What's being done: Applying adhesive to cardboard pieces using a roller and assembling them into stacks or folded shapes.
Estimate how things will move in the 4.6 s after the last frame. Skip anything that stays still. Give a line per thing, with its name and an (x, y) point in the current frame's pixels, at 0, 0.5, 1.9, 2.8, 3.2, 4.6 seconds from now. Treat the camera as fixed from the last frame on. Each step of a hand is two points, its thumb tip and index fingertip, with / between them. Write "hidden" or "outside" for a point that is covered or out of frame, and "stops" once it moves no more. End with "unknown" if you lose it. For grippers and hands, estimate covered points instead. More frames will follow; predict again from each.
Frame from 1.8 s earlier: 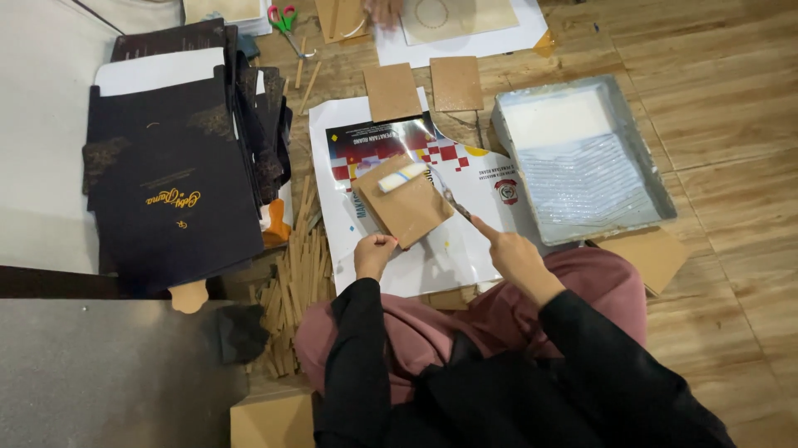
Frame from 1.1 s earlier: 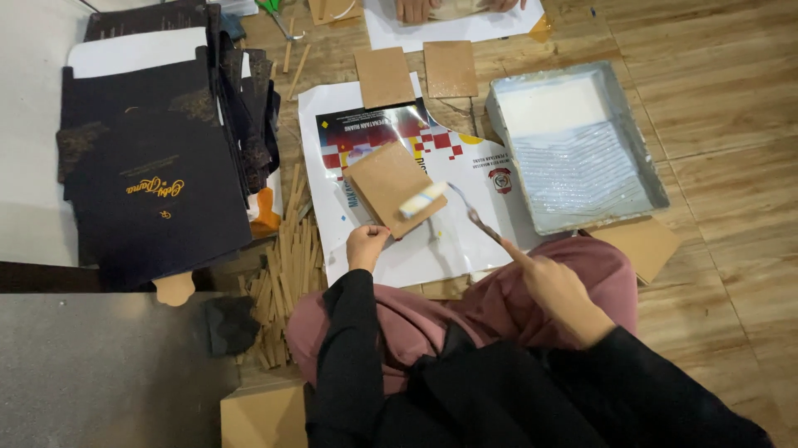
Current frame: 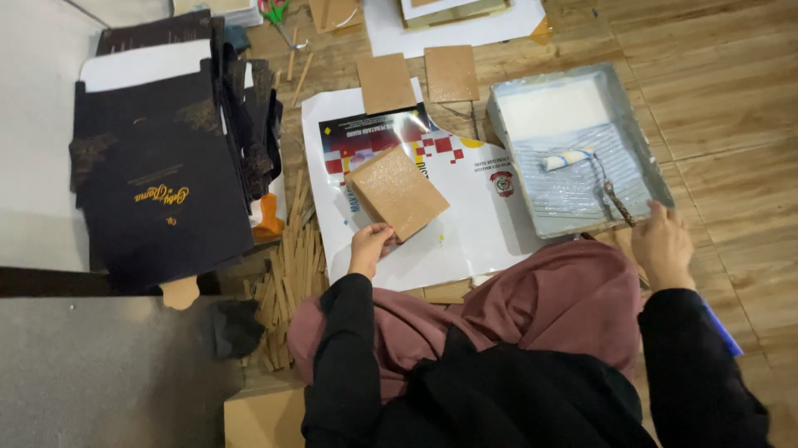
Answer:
brown cardboard rectangle: (400, 193) (403, 190) (345, 108) (314, 116) stops
left hand: (389, 229)/(390, 229) (389, 228)/(387, 226) (312, 184)/(317, 178) (275, 272)/(273, 271) (294, 286)/(278, 289) (351, 218)/(343, 215)
right hand: (646, 225)/(652, 203) (456, 225)/(449, 222) (399, 131)/(396, 125) (503, 226)/(494, 216) (484, 247)/(470, 237) (391, 262)/(386, 258)

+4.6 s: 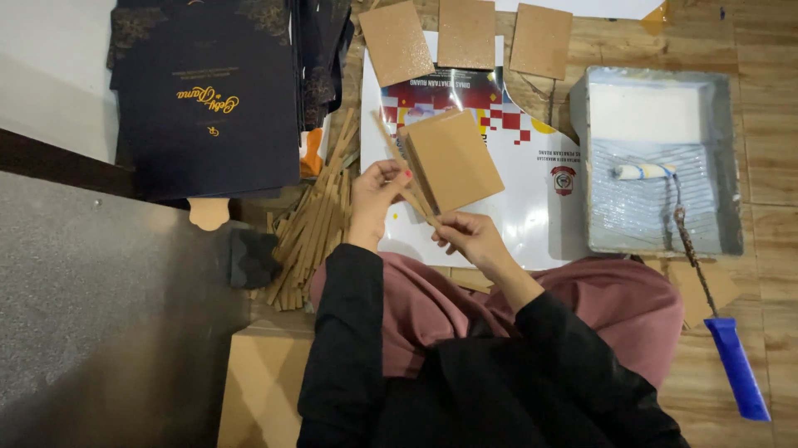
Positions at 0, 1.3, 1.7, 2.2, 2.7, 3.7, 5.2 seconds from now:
thin cardboard strip: (405, 172) (410, 179) (410, 180) (429, 177) (408, 245) stops
few thin cardboard strips: hidden hidden hidden hidden (323, 191) (410, 176) (407, 188)
left hand: (408, 172)/(400, 167) (407, 185)/(405, 180) (407, 184)/(404, 179) (406, 175)/(409, 175) (316, 209)/(312, 218) (407, 172)/(404, 168) (402, 173)/(398, 175)
right hand: (439, 230)/(434, 224) (431, 169)/(435, 162) (434, 168)/(434, 164) (435, 188)/(439, 184) (430, 255)/(426, 244) (419, 206)/(423, 204) (440, 178)/(439, 173)

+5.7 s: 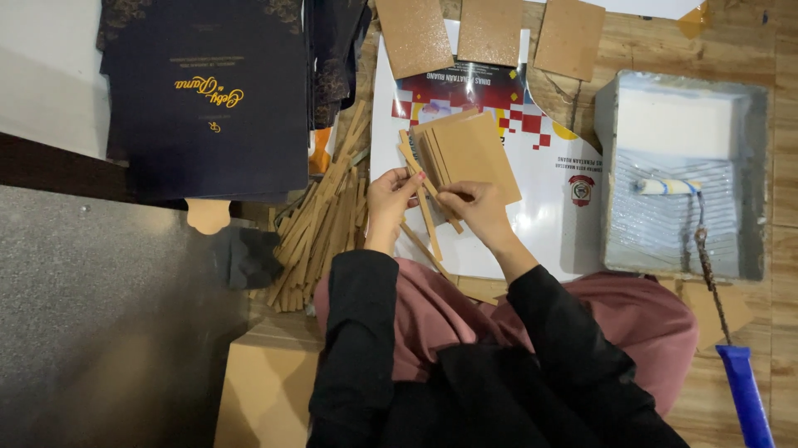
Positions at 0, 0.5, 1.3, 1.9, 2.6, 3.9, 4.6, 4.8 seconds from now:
few thin cardboard strips: (424, 193) (423, 191) (401, 202) (406, 207) hidden hidden hidden hidden
bunch of thin cardboard strips: hidden hidden hidden (328, 190) (376, 162) (420, 175) stops
left hand: (422, 175)/(416, 173) (418, 175)/(416, 171) (303, 208)/(306, 211) (341, 223)/(332, 229) (387, 181)/(379, 164) (431, 186)/(423, 186) (438, 184)/(429, 185) (439, 183)/(430, 184)
right hand: (440, 196)/(442, 193) (475, 175)/(477, 169) (416, 218)/(416, 209) (416, 220)/(416, 213) (386, 209)/(381, 204) (497, 167)/(498, 161) (467, 179)/(470, 174) (468, 178)/(470, 175)

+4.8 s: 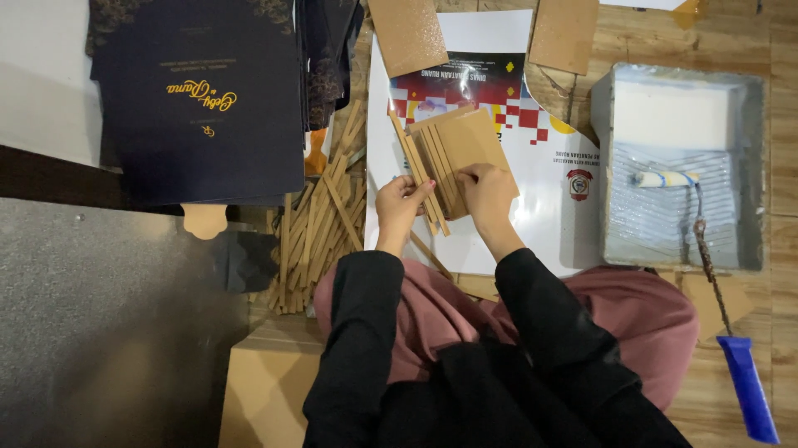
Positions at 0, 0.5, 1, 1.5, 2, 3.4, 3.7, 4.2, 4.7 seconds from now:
bunch of thin cardboard strips: (419, 174) (421, 171) (419, 169) (419, 168) (419, 169) (437, 164) (437, 164) (437, 167) (403, 180)
left hand: (432, 183)/(423, 184) (433, 181)/(426, 183) (429, 179)/(427, 181) (429, 177)/(425, 179) (431, 179)/(425, 180) (436, 181)/(429, 180) (436, 181)/(430, 181) (430, 178)/(426, 178) (407, 185)/(398, 171)
right hand: (462, 177)/(463, 174) (433, 198)/(438, 194) (491, 166)/(491, 155) (474, 175)/(476, 170) (471, 175)/(469, 171) (448, 188)/(451, 182) (445, 188)/(450, 182) (452, 187)/(459, 179) (483, 180)/(486, 172)

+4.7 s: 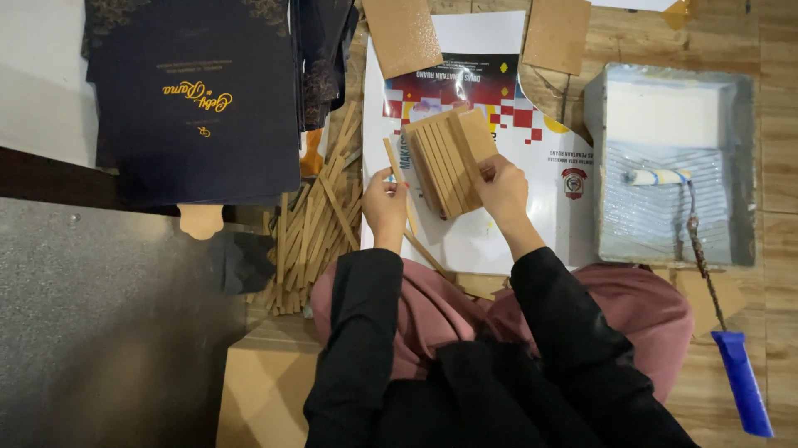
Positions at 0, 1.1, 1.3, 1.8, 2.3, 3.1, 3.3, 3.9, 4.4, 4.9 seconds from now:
glue roller with blue handle: (700, 256) (700, 256) (700, 256) (700, 256) (700, 256) (658, 238) (543, 210) (495, 182) (497, 188) (531, 244)
bunch of thin cardboard strips: (399, 182) (397, 198) stops
left hand: (402, 185)/(394, 172) (442, 194)/(443, 170) (454, 202)/(467, 188) (468, 213)/(466, 193) (472, 220)/(475, 193) (460, 220)/(466, 194) (461, 217)/(467, 197) (459, 227)/(464, 195) (460, 224)/(464, 196) (459, 231)/(445, 226)
right hand: (478, 181)/(480, 172) (477, 190)/(478, 178) (477, 188)/(478, 177) (516, 246)/(522, 240) (586, 244)/(592, 239) (676, 299)/(676, 247) (584, 277)/(564, 237) (533, 244)/(512, 204) (537, 252)/(514, 210) (580, 317)/(555, 274)

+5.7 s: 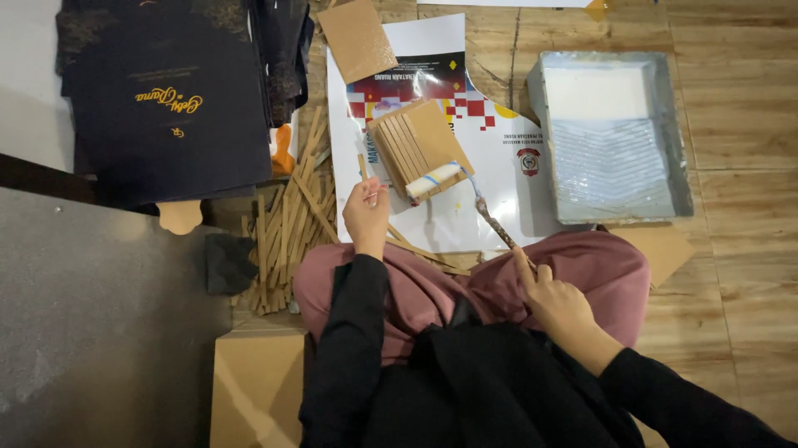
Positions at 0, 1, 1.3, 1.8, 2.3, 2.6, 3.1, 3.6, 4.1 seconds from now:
glue roller with blue handle: (499, 229) (500, 209) (470, 176) (457, 148) (677, 187) (652, 227) (670, 225) stops
left hand: (385, 188)/(377, 180) (394, 194)/(394, 190) (393, 199)/(399, 196) (397, 199)/(398, 196) (403, 189)/(393, 178) (393, 184)/(393, 179) (387, 176)/(389, 178) (406, 176)/(400, 181) (412, 184)/(406, 182)
right hand: (541, 278)/(515, 245) (543, 270)/(518, 224) (512, 229)/(489, 193) (489, 196)/(471, 161) (694, 237)/(700, 206) (665, 272)/(674, 249) (490, 165)/(488, 152) (464, 168)/(465, 171) (471, 183)/(470, 176)

